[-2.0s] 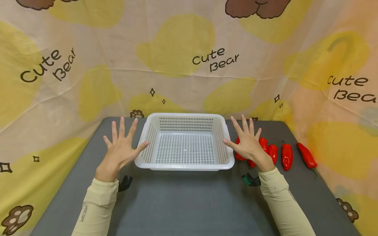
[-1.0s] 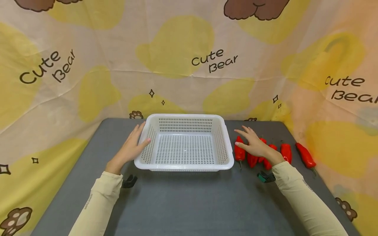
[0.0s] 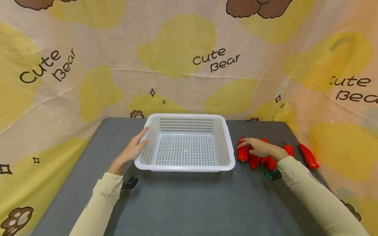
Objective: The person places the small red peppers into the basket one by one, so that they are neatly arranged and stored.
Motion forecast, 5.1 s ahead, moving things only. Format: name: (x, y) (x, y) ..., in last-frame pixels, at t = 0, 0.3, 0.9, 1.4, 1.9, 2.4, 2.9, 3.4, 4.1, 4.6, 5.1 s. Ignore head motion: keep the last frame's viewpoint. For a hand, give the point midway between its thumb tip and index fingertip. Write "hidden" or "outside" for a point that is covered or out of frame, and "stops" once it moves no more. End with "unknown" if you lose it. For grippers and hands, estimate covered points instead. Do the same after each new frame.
small red pepper: (243, 151) (242, 150) (245, 137) (242, 121) (230, 115) (220, 114) (206, 111) (196, 111) (176, 109) (165, 118) (163, 127)
right hand: (242, 151) (239, 153) (242, 137) (237, 123) (224, 112) (212, 110) (207, 103) (192, 106) (175, 103) (163, 111) (160, 121)

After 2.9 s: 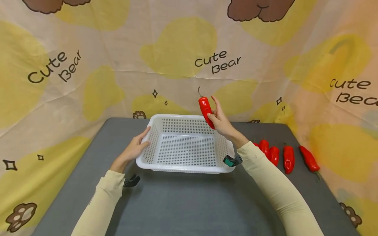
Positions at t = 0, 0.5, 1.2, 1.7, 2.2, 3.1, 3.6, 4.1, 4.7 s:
small red pepper: (207, 112) (197, 112) (178, 110) (166, 118) (165, 127) (164, 141) (165, 149) (161, 150) (161, 149)
right hand: (208, 104) (193, 107) (176, 104) (165, 112) (162, 121) (160, 133) (160, 141) (160, 143) (162, 139)

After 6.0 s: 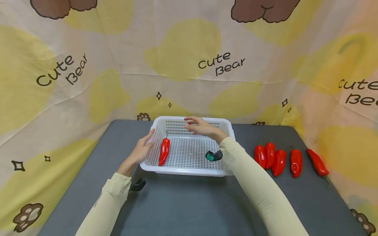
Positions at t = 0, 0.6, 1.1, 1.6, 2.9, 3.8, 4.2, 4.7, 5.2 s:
small red pepper: (260, 157) (260, 157) (260, 157) (260, 157) (259, 159) (254, 158) (253, 159) (252, 150) (248, 129)
right hand: (182, 123) (202, 120) (218, 120) (239, 125) (254, 153) (251, 152) (248, 153) (246, 144) (242, 122)

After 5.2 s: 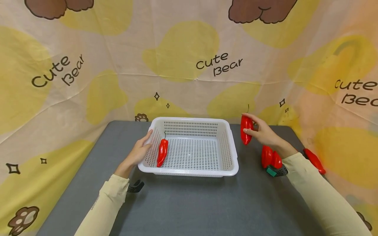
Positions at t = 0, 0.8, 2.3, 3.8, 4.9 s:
small red pepper: (246, 129) (214, 114) (175, 124) (173, 138) (174, 151)
right hand: (241, 123) (210, 105) (173, 116) (169, 133) (170, 143)

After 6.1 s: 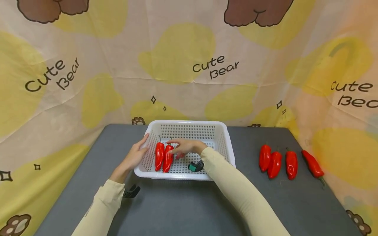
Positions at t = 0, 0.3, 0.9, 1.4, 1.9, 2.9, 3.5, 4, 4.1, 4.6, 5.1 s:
right hand: (165, 149) (166, 148) (170, 137) (175, 128) (190, 122) (227, 125) (247, 133) (262, 146) (264, 148) (264, 152) (257, 154)

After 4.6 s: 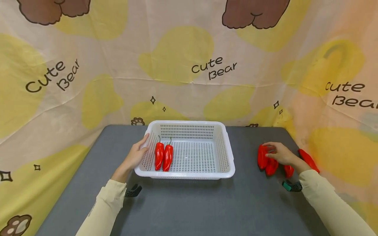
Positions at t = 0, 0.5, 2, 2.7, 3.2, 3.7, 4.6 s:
small red pepper: (262, 157) (259, 155) (258, 155) (254, 136) (245, 128) (230, 121) (200, 115)
right hand: (262, 151) (255, 153) (252, 151) (250, 133) (240, 125) (226, 118) (197, 110)

